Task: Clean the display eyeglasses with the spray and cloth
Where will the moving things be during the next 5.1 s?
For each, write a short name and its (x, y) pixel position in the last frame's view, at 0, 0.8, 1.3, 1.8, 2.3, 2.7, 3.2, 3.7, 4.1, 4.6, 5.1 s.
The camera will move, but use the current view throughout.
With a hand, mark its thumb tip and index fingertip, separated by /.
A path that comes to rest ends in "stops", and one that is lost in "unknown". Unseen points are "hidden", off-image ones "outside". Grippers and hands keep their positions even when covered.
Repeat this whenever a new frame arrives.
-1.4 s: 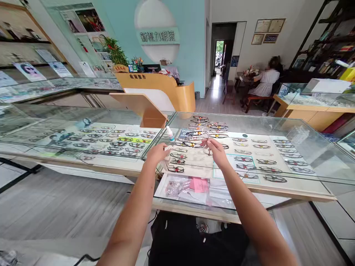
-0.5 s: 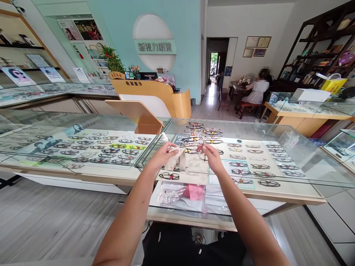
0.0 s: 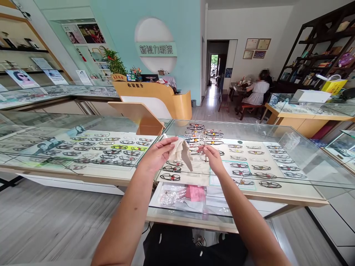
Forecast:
beige cleaning cloth: (181, 151) (183, 148) (177, 141) (184, 146) (195, 152) (196, 151) (201, 147) (208, 142) (203, 143) stops
left hand: (175, 147)/(176, 139) (181, 132)/(180, 135) (178, 119)/(173, 131) (183, 124)/(178, 127) (196, 132)/(191, 136) (198, 133)/(199, 139) (207, 138)/(202, 140) (204, 138)/(203, 146) (204, 145)/(202, 144) (198, 138)/(198, 148) (203, 145)/(202, 144)
right hand: (204, 148)/(199, 149) (204, 147)/(199, 150) (204, 147)/(199, 150) (203, 147)/(198, 150) (203, 147)/(196, 150) (203, 146)/(197, 149) (203, 148)/(197, 151) (203, 147)/(197, 153) (203, 149)/(201, 155) (198, 151)/(195, 159) (203, 149)/(198, 155)

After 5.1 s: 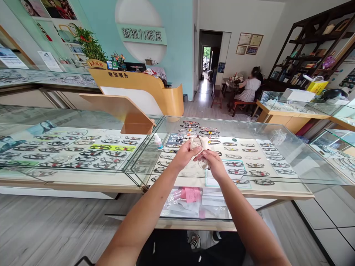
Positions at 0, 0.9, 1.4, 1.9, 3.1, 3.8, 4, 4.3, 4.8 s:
thin-framed clear eyeglasses: (201, 155) (201, 158) (201, 157) (202, 157) (205, 152) (209, 151) stops
beige cleaning cloth: (199, 146) (194, 145) (196, 146) (196, 147) (197, 145) (207, 155) stops
left hand: (203, 149)/(200, 146) (196, 138)/(196, 146) (200, 142)/(196, 147) (200, 151)/(198, 147) (192, 137)/(198, 140) (206, 149)/(203, 158) (207, 149)/(207, 156) (210, 149)/(207, 155) (204, 148)/(209, 150)
right hand: (202, 152)/(196, 158) (199, 154)/(194, 159) (199, 154)/(195, 159) (202, 152)/(197, 158) (210, 149)/(203, 156) (210, 147)/(204, 149) (210, 147)/(204, 149) (206, 148)/(203, 151) (210, 147)/(205, 146)

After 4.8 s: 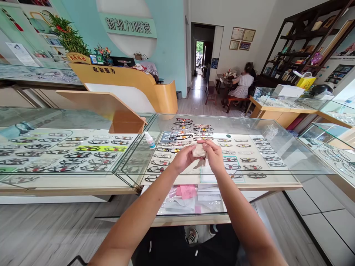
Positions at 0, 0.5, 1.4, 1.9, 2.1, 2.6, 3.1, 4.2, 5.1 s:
left hand: (197, 145)/(202, 147) (201, 147)/(203, 151) (206, 156)/(207, 148) (203, 148)/(205, 145) (206, 155)/(207, 147) (202, 146)/(204, 146) (207, 153)/(205, 148) (202, 148)/(203, 147) (200, 147)/(202, 148)

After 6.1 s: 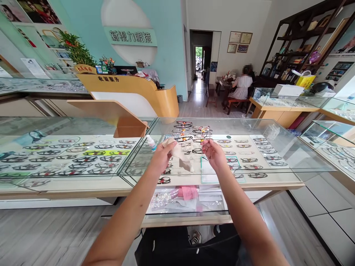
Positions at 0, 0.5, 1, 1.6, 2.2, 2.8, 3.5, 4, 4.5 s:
thin-framed clear eyeglasses: (204, 146) (199, 149) (198, 154) (193, 143) (181, 70) (179, 69) (184, 81) (188, 91) (188, 103)
beige cleaning cloth: (179, 154) (142, 161) hidden hidden hidden hidden hidden (139, 160) (139, 160)
left hand: (177, 142)/(173, 144) (137, 154)/(131, 154) (154, 156)/(145, 144) (195, 151)/(186, 129) (174, 82)/(147, 55) (167, 83)/(121, 43) (170, 92)/(137, 59) (181, 102)/(147, 71) (181, 108)/(160, 94)
right hand: (209, 140)/(203, 143) (204, 144)/(198, 148) (204, 153)/(200, 161) (212, 128)/(200, 147) (202, 88)/(222, 57) (201, 90)/(225, 55) (200, 95)/(222, 54) (203, 105)/(221, 77) (199, 111)/(214, 96)

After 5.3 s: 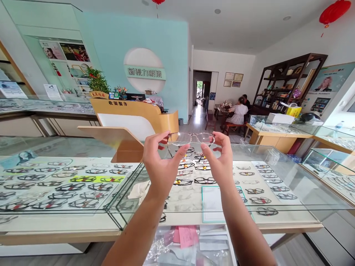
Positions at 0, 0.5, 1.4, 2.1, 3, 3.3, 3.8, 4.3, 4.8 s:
thin-framed clear eyeglasses: (192, 139) (197, 143) (191, 141) (196, 139) (194, 140) (194, 138) (197, 122) (207, 97) (207, 135)
left hand: (188, 144)/(170, 132) (189, 147)/(173, 135) (188, 144)/(174, 135) (189, 145)/(177, 134) (188, 144)/(176, 135) (187, 143)/(174, 132) (193, 128)/(179, 115) (202, 102)/(179, 86) (200, 143)/(181, 127)
right hand: (203, 145)/(212, 134) (208, 150)/(219, 136) (206, 147)/(210, 136) (209, 147)/(215, 132) (207, 146)/(212, 134) (208, 145)/(213, 130) (210, 131)/(217, 116) (227, 108)/(236, 85) (229, 145)/(236, 124)

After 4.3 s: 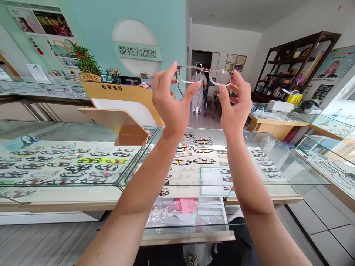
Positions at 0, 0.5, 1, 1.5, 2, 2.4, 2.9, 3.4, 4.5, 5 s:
thin-framed clear eyeglasses: (205, 76) (205, 116) (196, 147) (193, 149) (194, 150) (194, 148) (195, 148) (194, 148) (192, 148) (191, 150)
left hand: (200, 82)/(177, 65) (198, 123)/(180, 108) (190, 155)/(180, 145) (191, 156)/(182, 145) (192, 155)/(182, 144) (192, 154)/(183, 143) (193, 155)/(184, 144) (192, 154)/(185, 144) (188, 153)/(180, 141) (190, 150)/(190, 154)
right hand: (224, 89)/(234, 64) (224, 124)/(233, 105) (214, 146)/(209, 142) (212, 148)/(205, 146) (213, 148)/(206, 146) (213, 148)/(206, 146) (213, 148)/(206, 146) (213, 148)/(206, 147) (207, 149)/(202, 150) (196, 160)/(193, 151)

